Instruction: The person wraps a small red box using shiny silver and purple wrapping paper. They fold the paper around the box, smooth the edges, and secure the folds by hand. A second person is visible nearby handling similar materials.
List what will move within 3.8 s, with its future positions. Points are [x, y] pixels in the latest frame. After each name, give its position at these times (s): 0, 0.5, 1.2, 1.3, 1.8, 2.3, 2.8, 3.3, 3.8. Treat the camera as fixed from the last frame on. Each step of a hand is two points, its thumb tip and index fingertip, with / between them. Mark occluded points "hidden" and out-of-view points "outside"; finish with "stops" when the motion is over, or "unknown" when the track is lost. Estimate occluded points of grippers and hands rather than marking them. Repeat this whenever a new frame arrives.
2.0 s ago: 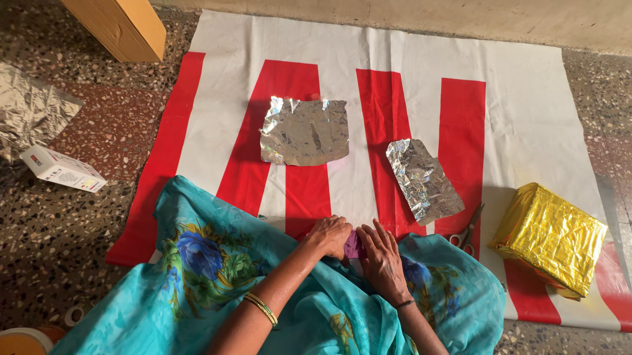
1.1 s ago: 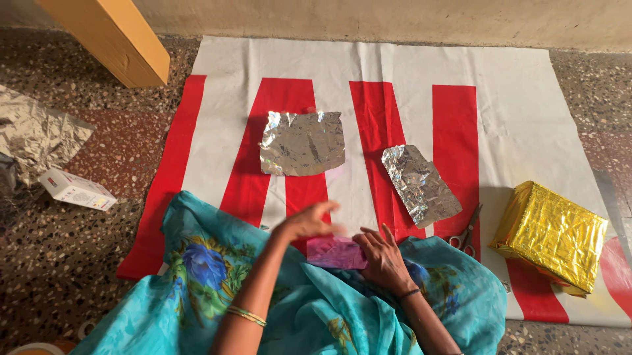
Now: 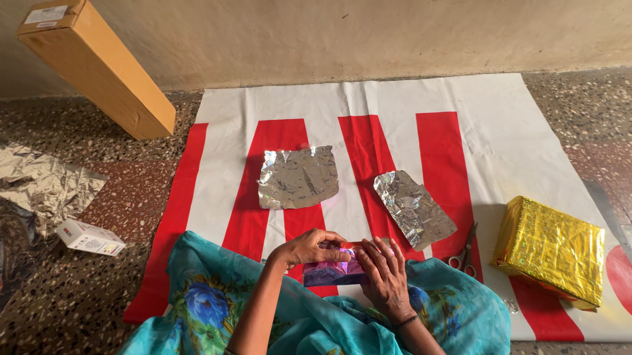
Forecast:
small red box: [347, 247] [359, 241] [334, 234] [332, 237] [329, 237] [334, 234] [337, 233] [323, 223] [291, 210]
silver and purple wrapping sheet: [338, 267] [347, 255] [344, 226] [344, 230] [328, 242] [329, 239] [344, 241] [347, 243] [350, 238]
left hand: [347, 260]/[348, 249] [352, 255]/[354, 238] [332, 249]/[328, 222] [330, 254]/[326, 220] [301, 217]/[298, 210] [340, 250]/[329, 211] [346, 237]/[331, 205] [312, 215]/[320, 213] [274, 206]/[294, 200]
right hand: [365, 270]/[360, 248] [366, 269]/[366, 242] [371, 263]/[390, 231] [369, 263]/[385, 233] [368, 265]/[376, 243] [362, 253]/[370, 238] [378, 234]/[373, 233] [372, 245]/[373, 247] [378, 246]/[380, 249]

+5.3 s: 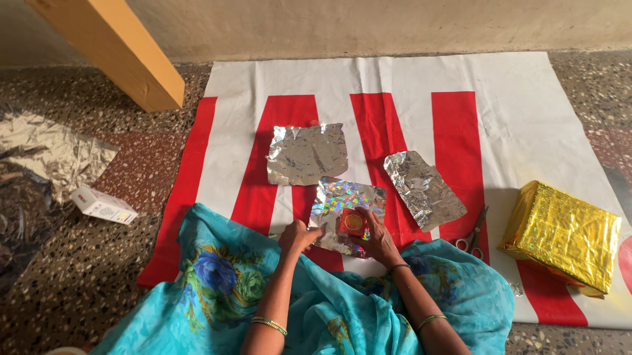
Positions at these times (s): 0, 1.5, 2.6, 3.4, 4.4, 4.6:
left hand: [322, 230]/[307, 238] [318, 229]/[317, 231] [346, 232]/[359, 209] [345, 233]/[356, 212] [340, 233]/[345, 226] [341, 232]/[345, 228]
right hand: [351, 239]/[358, 208] [372, 250]/[374, 247] [380, 240]/[383, 236] [375, 225]/[372, 220] [366, 213]/[363, 209] [366, 219]/[361, 214]

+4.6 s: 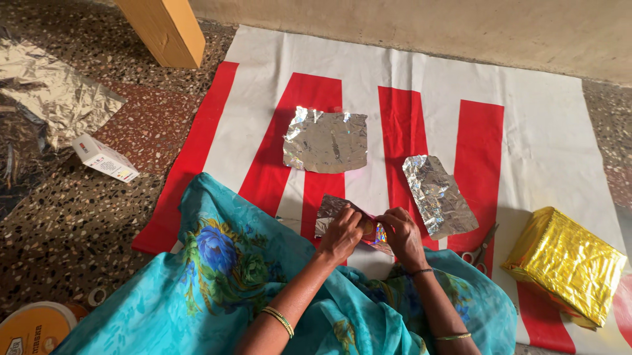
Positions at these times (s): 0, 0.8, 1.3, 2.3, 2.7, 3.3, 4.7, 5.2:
left hand: [353, 233]/[357, 229] [356, 230]/[355, 231] [357, 227]/[362, 220] [352, 230]/[365, 211] [356, 228]/[366, 208] [359, 230]/[379, 216] [320, 222]/[307, 224] [324, 230]/[320, 235]
right hand: [383, 224]/[379, 218] [387, 230]/[382, 223] [387, 229]/[387, 215] [369, 239]/[371, 227] [370, 237]/[370, 222] [397, 250]/[410, 228] [376, 229]/[393, 217] [369, 230]/[382, 206]

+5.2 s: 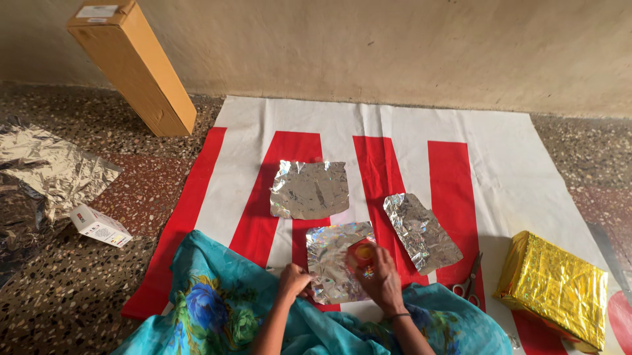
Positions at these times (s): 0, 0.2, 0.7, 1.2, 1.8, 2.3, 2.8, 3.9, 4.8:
small red box: [361, 256] [373, 250] [368, 257] [369, 258] [357, 255] [357, 255] [357, 255] [365, 265] [365, 268]
silver and purple wrapping sheet: [340, 262] [339, 254] [363, 256] [363, 260] [356, 259] [357, 253] [359, 249] [362, 259] [364, 260]
left hand: [316, 273]/[312, 279] [327, 275]/[328, 282] [362, 285]/[366, 294] [326, 265]/[326, 272] [315, 266]/[320, 271] [316, 256]/[318, 263] [317, 249]/[319, 257] [360, 282]/[362, 253] [353, 276]/[363, 252]
right hand: [357, 268]/[366, 243] [366, 261]/[383, 237] [358, 269]/[371, 241] [357, 268]/[371, 241] [369, 281]/[376, 264] [376, 280]/[379, 277] [382, 272]/[386, 273] [390, 272]/[393, 275] [384, 260]/[391, 257]

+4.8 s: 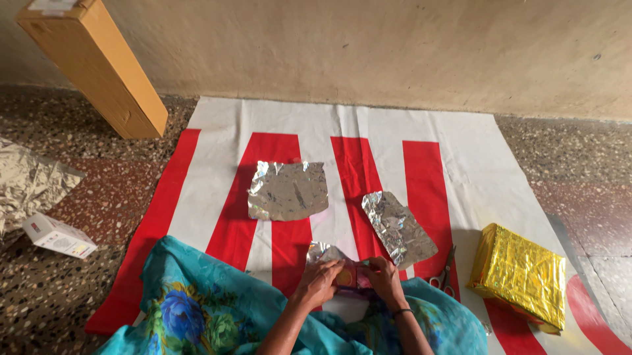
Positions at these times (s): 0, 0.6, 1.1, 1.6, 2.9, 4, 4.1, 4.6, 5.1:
small red box: [345, 277] [337, 281] [341, 277] [367, 257] [353, 277] [362, 252] [341, 252] [330, 248] [333, 252]
silver and purple wrapping sheet: [343, 269] [335, 272] [339, 281] [322, 256] [410, 246] stops
silver and purple wrapping sheet: [287, 190] [287, 190] [287, 190] [287, 190] [287, 190] [320, 257] stops
left hand: [333, 287]/[341, 261] [310, 254]/[302, 240] [311, 291]/[296, 279] [294, 270]/[288, 260] [270, 231]/[266, 221] [291, 249]/[285, 247] [290, 250]/[284, 246] [292, 250]/[288, 245] [286, 241]/[267, 237]
right hand: [363, 267]/[370, 264] [383, 259]/[387, 250] [341, 293]/[342, 259] [361, 270]/[381, 248] [356, 282]/[363, 271] [355, 266]/[374, 239] [333, 267]/[346, 239] [322, 264]/[337, 235] [324, 268]/[343, 240]

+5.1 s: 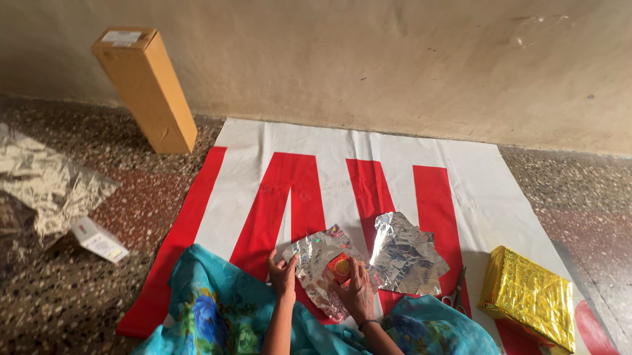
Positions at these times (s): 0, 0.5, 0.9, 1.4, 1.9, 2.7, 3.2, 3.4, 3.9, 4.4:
small red box: [340, 268] [346, 266] [343, 270] hidden hidden [345, 286] [348, 283] [352, 283] stops
silver and purple wrapping sheet: [324, 270] [333, 269] [344, 281] [343, 282] [345, 288] [341, 290] [343, 287] [342, 284] stops
left hand: [296, 256]/[277, 251] [312, 247]/[309, 244] [335, 268]/[332, 264] [326, 290]/[336, 280] [321, 293]/[335, 285] [331, 282]/[344, 268] [339, 296]/[342, 273] [340, 297]/[344, 277] [337, 302]/[347, 277] [331, 293]/[343, 277]
right hand: [332, 283]/[351, 256] [338, 282]/[359, 257] [335, 282]/[355, 260] [331, 291]/[357, 262] [341, 298]/[346, 259] [355, 296]/[359, 270] [351, 303]/[353, 309] [350, 298]/[349, 299] [353, 290]/[350, 292] [353, 290]/[350, 290]

